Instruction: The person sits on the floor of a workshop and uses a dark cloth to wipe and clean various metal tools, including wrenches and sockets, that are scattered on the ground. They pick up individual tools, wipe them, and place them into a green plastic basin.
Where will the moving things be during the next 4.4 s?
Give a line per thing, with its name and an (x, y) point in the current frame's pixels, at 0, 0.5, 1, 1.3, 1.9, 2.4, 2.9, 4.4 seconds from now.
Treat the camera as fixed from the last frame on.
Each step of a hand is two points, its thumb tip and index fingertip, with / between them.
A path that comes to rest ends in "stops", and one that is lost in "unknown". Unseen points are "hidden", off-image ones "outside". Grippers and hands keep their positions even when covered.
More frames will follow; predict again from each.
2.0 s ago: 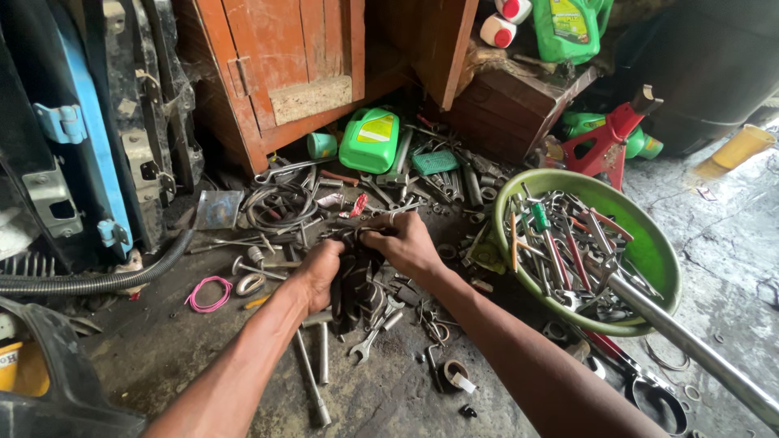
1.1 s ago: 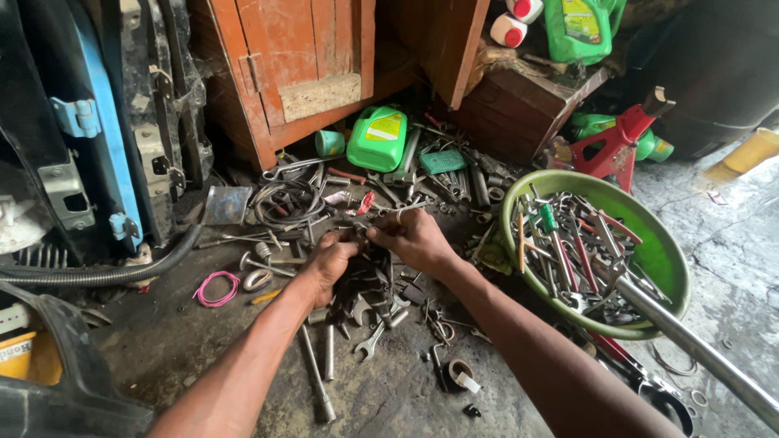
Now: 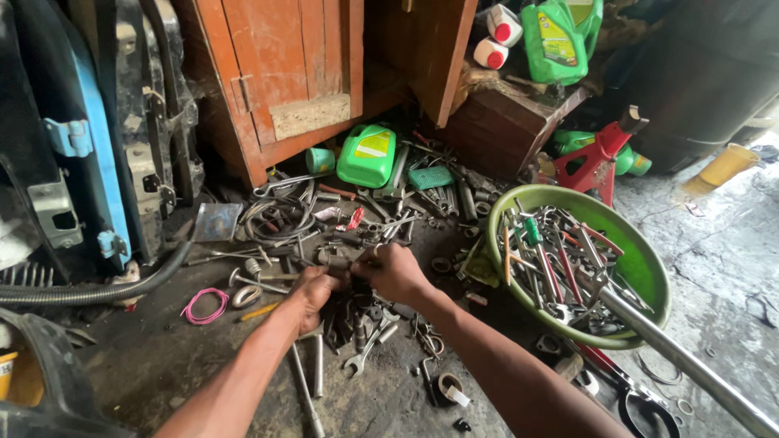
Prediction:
dark striped cloth: (349, 307) (354, 292) (320, 269) (318, 263) (278, 278) (292, 290) (379, 252) (357, 270)
small metal tool: (369, 255) (381, 254) (528, 240) hidden hidden hidden hidden hidden
slim metal wrench: hidden hidden hidden hidden (384, 301) (378, 296) (359, 254) (359, 247)
left hand: (344, 283)/(350, 274) (349, 254)/(357, 264) (310, 243)/(330, 243) (292, 237)/(316, 234) (257, 251)/(280, 251) (278, 260)/(291, 267) (343, 249)/(356, 251) (350, 252)/(355, 252)
right hand: (355, 270)/(357, 268) (372, 247)/(366, 266) (516, 239)/(517, 240) (470, 267)/(466, 263) (392, 302)/(397, 304) (383, 296)/(398, 304) (370, 276)/(374, 277) (366, 249)/(363, 270)

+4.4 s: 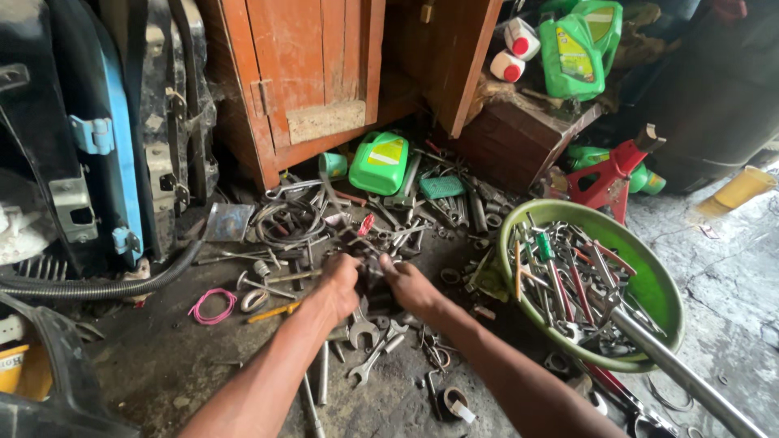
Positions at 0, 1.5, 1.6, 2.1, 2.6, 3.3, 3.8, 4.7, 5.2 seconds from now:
dark striped cloth: (369, 274) (291, 275) (286, 274) (282, 271) (320, 273) (351, 289) (371, 295) (367, 296) (373, 289)
slim metal wrench: (372, 251) (333, 296) (338, 292) (572, 240) hidden hidden hidden hidden hidden
small steel spanner: hidden hidden hidden hidden (403, 309) (395, 259) (395, 276) (381, 264) (377, 261)
left hand: (362, 255)/(367, 255) (257, 243)/(265, 236) (251, 243)/(262, 236) (251, 230)/(286, 233) (286, 242)/(317, 233) (326, 263)/(354, 263) (350, 254)/(363, 251) (350, 276)/(355, 264) (368, 274)/(375, 269)
right hand: (380, 253)/(375, 274) (369, 309)/(374, 328) (377, 309)/(377, 324) (575, 282)/(574, 293) (420, 317)/(406, 312) (395, 265)/(405, 272) (391, 278)/(397, 278) (367, 277)/(365, 271) (398, 273)/(395, 265)

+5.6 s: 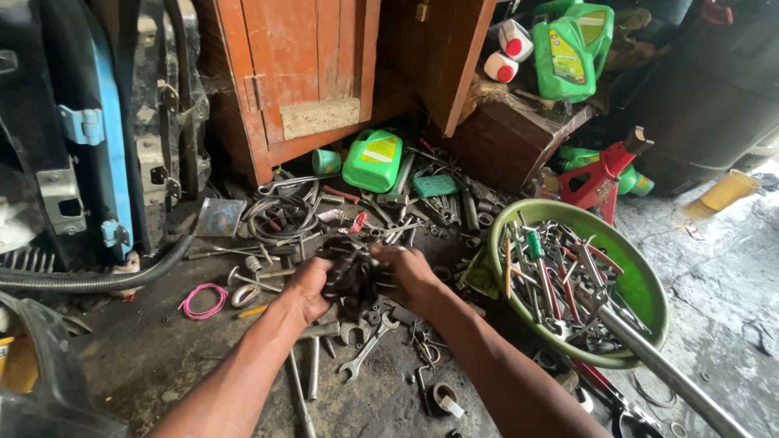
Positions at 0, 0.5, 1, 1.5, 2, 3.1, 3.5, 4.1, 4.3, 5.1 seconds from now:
dark striped cloth: (353, 275) (348, 274) (292, 267) (264, 296) (284, 321) (373, 333) (369, 318) (336, 261) (361, 288) (362, 249)
small steel spanner: (369, 253) (387, 290) (511, 241) hidden hidden hidden hidden hidden hidden hidden
T-shaped socket wrench: (314, 342) (314, 342) (314, 342) (314, 342) (316, 290) (415, 239) (406, 232) (435, 239) (368, 248) (373, 280)
left hand: (345, 259)/(351, 252) (328, 232)/(350, 239) (267, 241)/(289, 237) (252, 273)/(266, 271) (284, 294)/(291, 291) (381, 290)/(382, 305) (372, 301)/(379, 305) (298, 220)/(340, 237) (356, 235)/(370, 252) (360, 295)/(355, 281)
right hand: (379, 255)/(369, 255) (384, 277)/(375, 284) (500, 250)/(512, 232) (348, 329)/(348, 315) (337, 297)/(355, 295) (424, 257)/(419, 208) (410, 240)/(421, 223) (414, 266)/(421, 255) (392, 275)/(392, 263) (385, 300)/(390, 297)

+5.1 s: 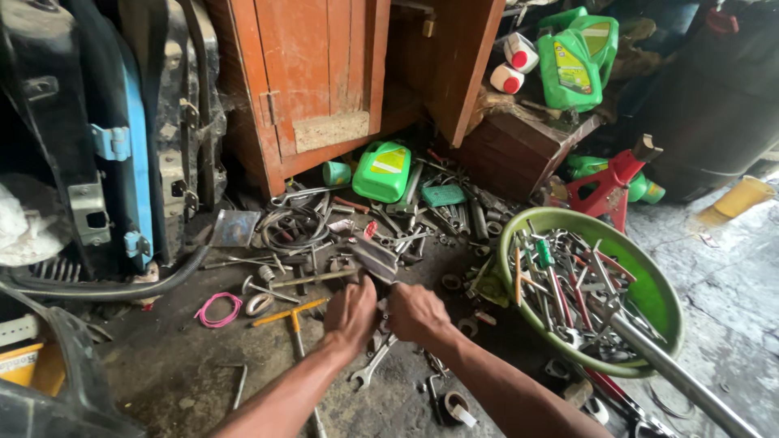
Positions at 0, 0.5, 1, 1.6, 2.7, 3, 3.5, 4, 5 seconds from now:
dark striped cloth: (371, 262) (363, 267) (364, 311) (345, 281) (281, 293) (332, 279) (313, 308) (337, 295) (327, 277)
T-shaped socket wrench: (382, 292) (363, 283) (376, 303) (336, 303) (541, 247) (554, 255) (574, 270) stops
handful of metal sockets: hidden hidden hidden hidden hidden hidden (471, 287) (469, 281) (454, 310)
left hand: (370, 307)/(365, 293) (347, 261)/(338, 259) (368, 279)/(365, 284) (361, 274)/(354, 268) (273, 261)/(291, 271) (309, 259)/(318, 271) (313, 268)/(329, 282) (325, 263)/(346, 270) (315, 238)/(321, 243)
right hand: (395, 312)/(400, 309) (369, 318)/(369, 304) (390, 314)/(389, 313) (367, 339)/(367, 331) (524, 273)/(521, 261) (535, 276)/(531, 267) (465, 306)/(471, 302) (465, 304)/(466, 290) (449, 294)/(441, 303)

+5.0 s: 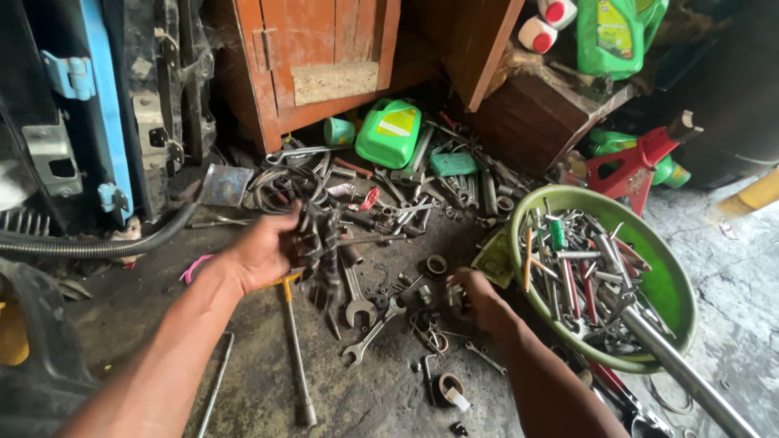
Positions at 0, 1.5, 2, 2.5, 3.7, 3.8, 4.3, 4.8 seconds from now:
dark striped cloth: (319, 253) (345, 282) (349, 273) (371, 292) (362, 265) (366, 263) (361, 264) (363, 275)
handful of metal sockets: (455, 292) (398, 246) (414, 239) (382, 272) (369, 258) hidden hidden hidden
left hand: (307, 208)/(315, 213) (335, 231)/(343, 267) (305, 204)/(344, 231) (336, 228)/(363, 236) (359, 235)/(378, 234) (355, 234)/(376, 235) (357, 243)/(379, 239) (342, 250)/(364, 245)
right hand: (452, 275)/(442, 283) (377, 276)/(373, 253) (404, 241)/(398, 225) (358, 232)/(360, 230) (381, 221)/(379, 231) (375, 228)/(369, 231) (383, 231)/(372, 233) (373, 233)/(376, 234)

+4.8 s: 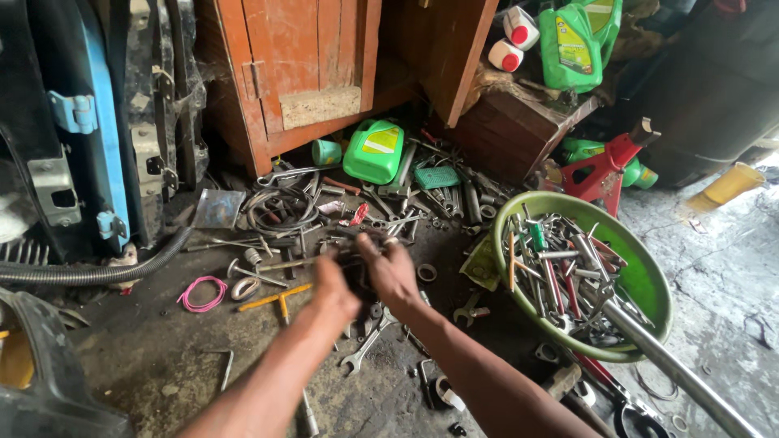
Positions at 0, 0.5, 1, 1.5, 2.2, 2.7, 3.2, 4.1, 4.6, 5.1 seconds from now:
dark striped cloth: (357, 277) (369, 265) (388, 269) (406, 273) (473, 252) (486, 216) (322, 265) (338, 281) (328, 290) (323, 292)
short open-end wrench: (467, 310) (467, 310) (467, 310) (467, 310) (467, 310) (467, 310) (467, 310) (467, 310) (456, 292) (433, 299)
left hand: (335, 255)/(356, 250) (354, 242)/(372, 245) (365, 237)/(388, 240) (391, 249)/(417, 251) (450, 206)/(467, 219) (441, 163)/(463, 162) (305, 237)/(333, 224) (331, 241)/(348, 239) (318, 255)/(334, 250) (325, 257)/(336, 247)
right hand: (364, 235)/(367, 237) (379, 221)/(343, 246) (384, 219)/(361, 247) (425, 221)/(396, 248) (491, 236)/(459, 232) (581, 242)/(559, 237) (483, 266)/(481, 264) (457, 329)/(454, 329) (454, 303)/(461, 304) (419, 297)/(439, 310)

